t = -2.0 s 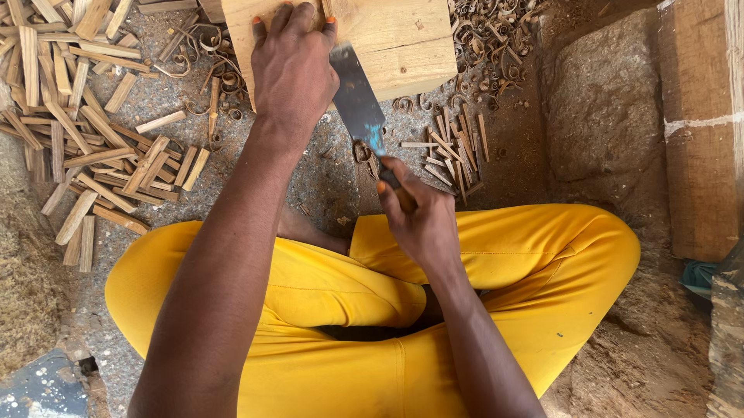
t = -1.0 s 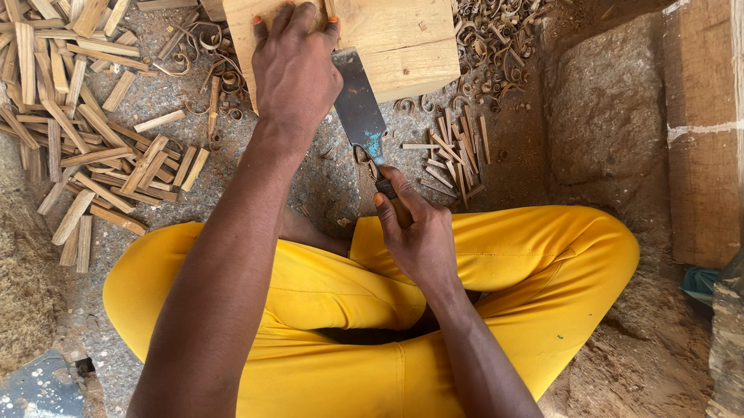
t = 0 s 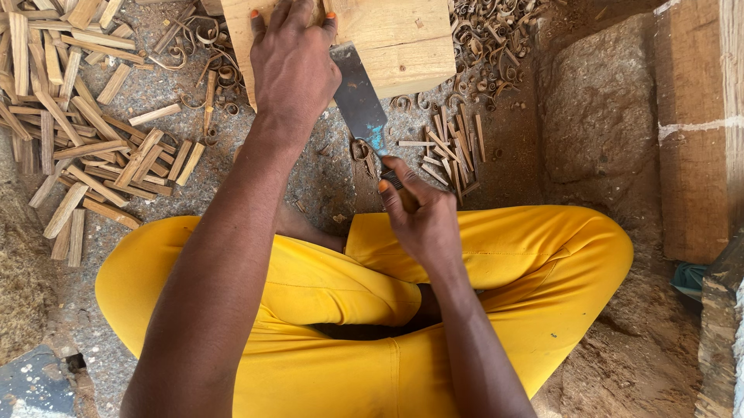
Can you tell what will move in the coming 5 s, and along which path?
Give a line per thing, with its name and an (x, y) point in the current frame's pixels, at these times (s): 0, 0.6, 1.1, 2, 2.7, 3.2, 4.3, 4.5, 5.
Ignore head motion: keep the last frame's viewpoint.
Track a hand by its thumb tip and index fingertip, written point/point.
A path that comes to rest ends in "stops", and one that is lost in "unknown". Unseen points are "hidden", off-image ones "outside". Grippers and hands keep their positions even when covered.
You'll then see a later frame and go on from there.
wide flat chisel with wooden handle: (371, 130) (374, 129) (344, 92) (323, 54) (327, 37) (329, 83) (331, 58) (335, 59) (351, 59)
thin wooden stick: (327, 7) (328, 9) outside stops
left hand: (330, 43)/(330, 31) (330, 41)/(325, 39) (397, 101)/(413, 103) (426, 19)/(437, 24) (420, 27)/(420, 50) (425, 47)/(439, 63) (442, 43)/(427, 62) (464, 53)/(470, 72) (455, 145)/(442, 168)
right hand: (379, 186)/(384, 160) (389, 184)/(393, 155) (367, 190)/(369, 163) (339, 137)/(345, 111) (350, 127)/(351, 96) (351, 164)/(348, 126) (345, 136)/(346, 108) (349, 160)/(357, 148) (378, 165)/(386, 139)

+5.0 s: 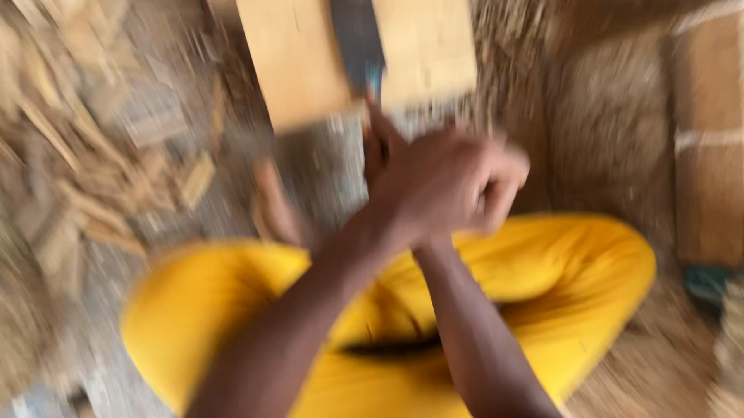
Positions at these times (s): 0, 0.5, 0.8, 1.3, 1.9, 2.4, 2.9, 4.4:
wide flat chisel with wooden handle: (371, 75) (374, 106) (447, 114) (413, 133) (369, 72) (367, 46) (417, 131) (409, 142)
thin wooden stick: (351, 8) (351, 8) (351, 8) (351, 8) (351, 8) (347, 5) (342, 3) (359, 25)
left hand: (501, 171)/(491, 193) (466, 177)/(466, 193) (408, 87)/(418, 100) (320, 64)/(318, 6) (363, 97)/(360, 95) (367, 101)/(366, 100) (355, 77)/(358, 33) (327, 75)/(352, 48)
right hand: (398, 180)/(403, 153) (389, 158)/(390, 131) (444, 151)/(448, 117) (418, 197)/(427, 158) (383, 151)/(378, 116) (370, 148)/(374, 145) (414, 186)/(424, 154) (413, 204)/(418, 168)

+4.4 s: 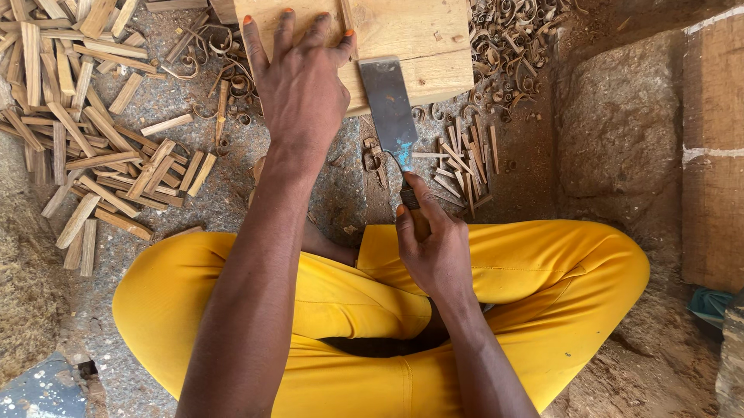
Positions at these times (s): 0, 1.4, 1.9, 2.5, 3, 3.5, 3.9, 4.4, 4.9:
wide flat chisel with wooden handle: (401, 146) (383, 146) (368, 74) (436, 93) (397, 144) (387, 146) (387, 146) (373, 104) (362, 57)
thin wooden stick: (348, 23) (347, 27) (336, 12) (336, 12) (339, 21) (341, 24) (342, 22) (330, 9) (331, 11)
left hand: (323, 74)/(348, 46) (333, 68)/(350, 36) (367, 101)/(370, 69) (298, 44)/(309, 17) (313, 61)/(340, 37) (324, 62)/(340, 36) (326, 67)/(341, 36) (345, 105)/(353, 64) (356, 77)/(356, 42)
right hand: (402, 210)/(410, 174) (387, 208)/(392, 171) (373, 166)/(377, 158) (416, 167)/(439, 122) (397, 212)/(409, 173) (390, 217)/(399, 178) (390, 218)/(398, 178) (374, 183)/(380, 139) (364, 155)/(368, 118)

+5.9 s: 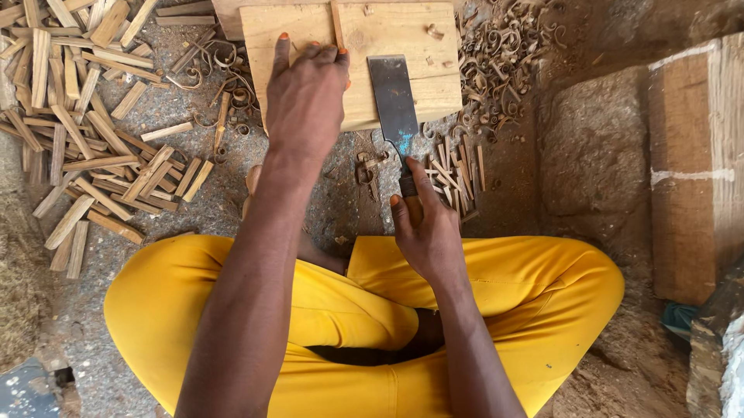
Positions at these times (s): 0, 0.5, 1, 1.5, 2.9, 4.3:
wide flat chisel with wooden handle: (402, 139) (400, 151) (388, 153) (385, 150) (410, 94) (381, 142)
left hand: (330, 78)/(340, 58) (337, 74)/(355, 55) (333, 81)/(354, 52) (332, 79)/(354, 49) (331, 70)/(346, 63) (329, 76)/(353, 42)
right hand: (395, 197)/(412, 156) (396, 207)/(406, 171) (391, 214)/(402, 180) (390, 212)/(399, 176) (397, 154)/(412, 122) (386, 203)/(387, 167)

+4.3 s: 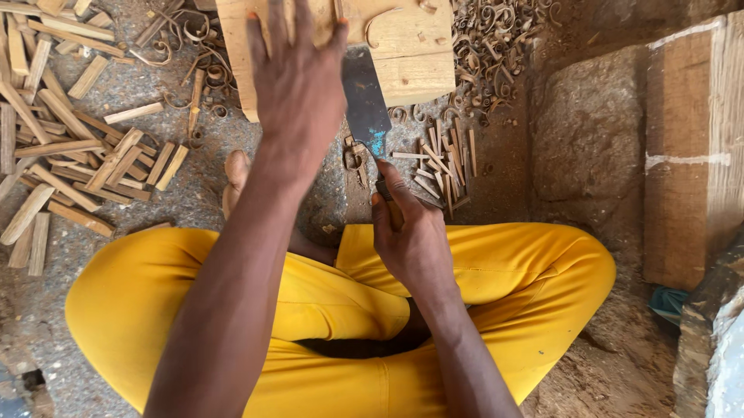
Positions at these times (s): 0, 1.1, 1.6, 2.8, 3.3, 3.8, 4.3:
wide flat chisel with wooden handle: (375, 135) (431, 98) (460, 110) (376, 139) (360, 98) (352, 47) (399, 139)
left hand: (319, 61)/(345, 24) (295, 52)/(306, 24) (327, 68)/(341, 37) (311, 64)/(340, 29) (361, 117)/(358, 79) (334, 66)/(344, 18) (330, 60)/(340, 32)
right hand: (380, 199)/(381, 161) (419, 158)/(432, 124) (440, 162)/(456, 135) (380, 202)/(383, 165) (368, 193)/(376, 147) (348, 134)/(358, 95) (396, 197)/(411, 168)

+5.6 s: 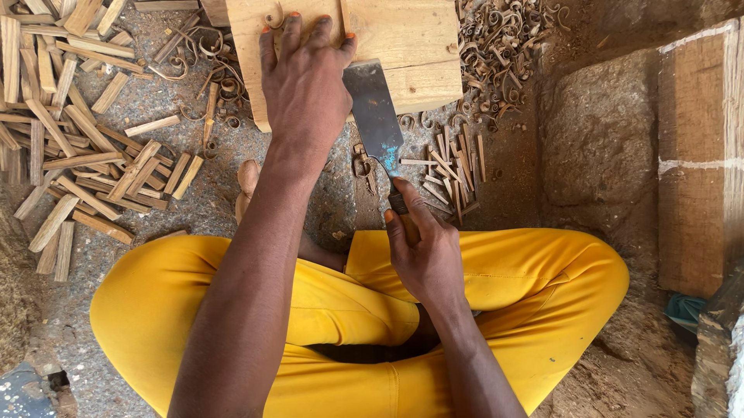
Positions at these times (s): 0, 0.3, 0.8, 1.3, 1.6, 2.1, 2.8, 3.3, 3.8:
wide flat chisel with wooden handle: (387, 149) (383, 146) (363, 83) (413, 76) (404, 148) (381, 144) (356, 69) (418, 93) (400, 146)
thin wooden stick: (345, 21) (346, 20) (339, 5) (339, 5) (334, 16) (341, 15) outside (334, 12) (343, 32)
left hand: (330, 74)/(351, 46) (331, 74)/(353, 45) (369, 110)/(369, 78) (316, 63)/(330, 47) (323, 56)/(340, 34) (327, 61)/(345, 34) (356, 82)/(357, 57) (332, 58)/(333, 20) (284, 50)/outside
right hand: (389, 216)/(399, 180) (388, 213)/(395, 175) (364, 178)/(373, 164) (399, 143)/(412, 111) (404, 208)/(414, 177) (384, 209)/(392, 173) (359, 153)/(361, 129) (407, 157)/(422, 126) (400, 209)/(411, 180)

